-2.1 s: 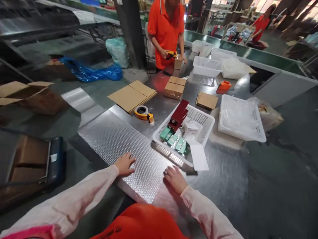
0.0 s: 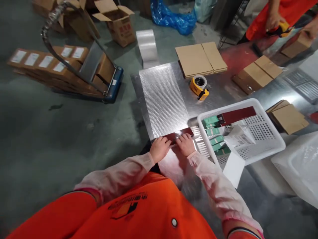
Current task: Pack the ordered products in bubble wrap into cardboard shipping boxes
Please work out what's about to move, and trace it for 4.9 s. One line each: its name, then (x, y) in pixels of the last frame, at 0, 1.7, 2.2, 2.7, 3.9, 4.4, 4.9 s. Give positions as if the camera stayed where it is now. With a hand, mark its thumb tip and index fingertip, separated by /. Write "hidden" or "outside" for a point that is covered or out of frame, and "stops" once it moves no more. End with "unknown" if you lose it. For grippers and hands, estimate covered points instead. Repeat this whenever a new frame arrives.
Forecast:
long strip of bubble wrap: (163, 103) (159, 93) stops
long dark red box: (175, 137) hidden hidden hidden (163, 132) (167, 135) (168, 135)
small green boxes: (213, 127) (213, 127) (214, 136) (217, 137) (166, 124) (168, 127) (167, 128)
left hand: (170, 146)/(170, 143) (188, 125)/(188, 121) (219, 128)/(218, 124) (217, 128)/(215, 124) (159, 122)/(162, 121) (163, 143)/(164, 124) (162, 142)/(167, 129)
right hand: (176, 141)/(176, 142) (218, 135)/(214, 132) (216, 142)/(212, 144) (221, 144)/(215, 143) (174, 120)/(171, 120) (173, 130)/(170, 124) (174, 131)/(172, 124)

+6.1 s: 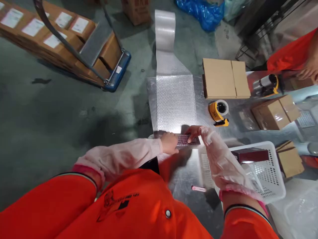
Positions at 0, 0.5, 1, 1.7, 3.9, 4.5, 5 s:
long strip of bubble wrap: (175, 103) (176, 101) (177, 99) (172, 95) (171, 104) (170, 95) (169, 89)
long dark red box: (182, 140) (180, 137) (178, 133) (175, 130) (170, 121) stops
small green boxes: hidden (179, 144) (182, 137) (177, 127) (170, 131) hidden hidden
pink utility knife: (199, 189) (199, 189) (199, 189) (199, 189) (194, 188) (171, 112) (150, 109)
left hand: (176, 147)/(175, 138) (172, 138)/(176, 130) (173, 147)/(175, 131) (173, 137)/(173, 123) (191, 185)/(191, 183) (168, 112)/(162, 118) (182, 107)/(181, 107)
right hand: (189, 142)/(185, 138) (182, 136)/(182, 130) (182, 132)/(180, 129) (179, 138)/(178, 128) (192, 184)/(192, 186) (192, 113)/(192, 112) (192, 107)/(193, 100)

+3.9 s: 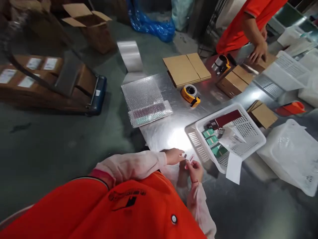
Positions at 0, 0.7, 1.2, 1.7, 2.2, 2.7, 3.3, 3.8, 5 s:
long strip of bubble wrap: (143, 94) (139, 87) (141, 87) (144, 92) (142, 86) (142, 86) (141, 86) (142, 89) (148, 92)
long dark red box: (149, 111) (149, 111) (149, 111) (149, 111) (149, 111) (154, 114) (155, 113) (178, 123) (180, 124)
pink utility knife: (189, 160) (143, 98) (126, 101) (107, 103) (142, 81) (143, 82) (142, 81) (146, 86) (156, 99)
left hand: (184, 156)/(185, 156) (143, 102)/(141, 109) (157, 98)/(157, 99) (110, 111)/(111, 115) (143, 92)/(143, 88) (143, 95)/(143, 90) (143, 96)/(143, 88) (144, 99)/(144, 93) (157, 112)/(154, 100)
right hand: (186, 158)/(189, 161) (165, 98)/(165, 98) (165, 95)/(165, 89) (164, 103)/(158, 90) (153, 100)/(150, 99) (165, 108)/(165, 107) (161, 115)/(162, 112) (180, 132)/(182, 127) (182, 135)/(185, 129)

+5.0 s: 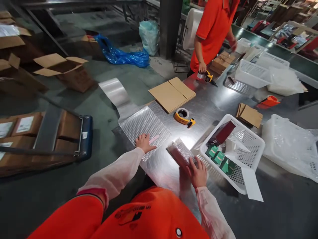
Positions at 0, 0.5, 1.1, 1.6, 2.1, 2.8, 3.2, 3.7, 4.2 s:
long dark red box: (184, 155) (185, 156) (184, 157) (184, 157) (183, 157) (186, 162) (184, 159) (182, 156) (182, 156)
yellow tape dispenser: (184, 118) (184, 118) (184, 118) (184, 118) (184, 118) (178, 150) (181, 163) (169, 167) (174, 166)
left hand: (156, 146)/(149, 134) (162, 144)/(155, 130) (168, 140)/(160, 126) (167, 138)/(160, 125) (172, 132)/(169, 120) (181, 158)/(185, 144) (184, 182)/(186, 164) (171, 183)/(173, 169) (177, 181)/(176, 172)
right hand: (189, 165)/(189, 158) (188, 166)/(189, 159) (188, 166)/(188, 159) (188, 167)/(188, 160) (188, 167)/(188, 160) (186, 169)/(185, 165) (185, 168)/(192, 156) (185, 169)/(191, 155) (181, 166)/(188, 149)

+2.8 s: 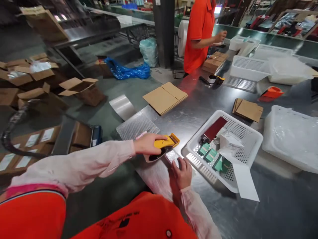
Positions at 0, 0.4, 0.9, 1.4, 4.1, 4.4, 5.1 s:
long strip of bubble wrap: (137, 126) (137, 126) (137, 126) (137, 126) (137, 126) (130, 126) (141, 148)
long dark red box: (174, 159) (174, 156) (171, 153) (171, 153) hidden hidden hidden
long dark red box: (215, 128) (215, 128) (215, 128) (215, 128) (219, 116) (150, 102) (153, 162)
pink utility knife: (142, 134) (142, 134) (142, 134) (142, 134) (142, 134) (148, 148) (162, 185)
yellow tape dispenser: (161, 146) (167, 160) (158, 166) (163, 165) (177, 123) stops
left hand: (159, 152)/(166, 139) (164, 176)/(169, 160) (155, 179)/(160, 166) (161, 177)/(163, 169) (213, 128)/(209, 117) (144, 115)/(142, 103) (145, 171)/(151, 162)
right hand: (174, 166)/(172, 162) (174, 166)/(182, 154) (173, 166)/(180, 152) (169, 163)/(177, 147) unknown

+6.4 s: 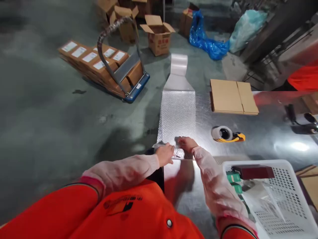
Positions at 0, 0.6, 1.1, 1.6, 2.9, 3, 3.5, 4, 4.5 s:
long strip of bubble wrap: (178, 116) (178, 117) (178, 116) (178, 116) (178, 116) (178, 116) (177, 115) (178, 107) (178, 105)
long dark red box: (175, 153) (171, 157) (169, 159) hidden (171, 157) (171, 157) (176, 156) (176, 135) (178, 127)
small green boxes: (234, 178) (234, 178) (234, 178) (234, 178) (176, 147) (176, 147) (176, 147) hidden hidden
pink utility knife: (159, 145) (175, 151) (176, 131) (203, 139) (203, 139) (203, 139) (203, 139) hidden hidden
left hand: (173, 161)/(174, 152) (172, 161)/(172, 156) (177, 133)/(178, 131) (235, 178)/(237, 179) (166, 149)/(172, 146) (166, 148)/(173, 145) (169, 163)/(175, 147) (174, 136)/(175, 134) (174, 134)/(175, 125)
right hand: (180, 144)/(178, 143) (180, 160)/(179, 152) (177, 159)/(178, 147) (241, 213)/(239, 212) (188, 149)/(182, 145) (187, 150)/(182, 146) (181, 159)/(179, 147) (187, 137)/(182, 132) (183, 135)/(184, 121)

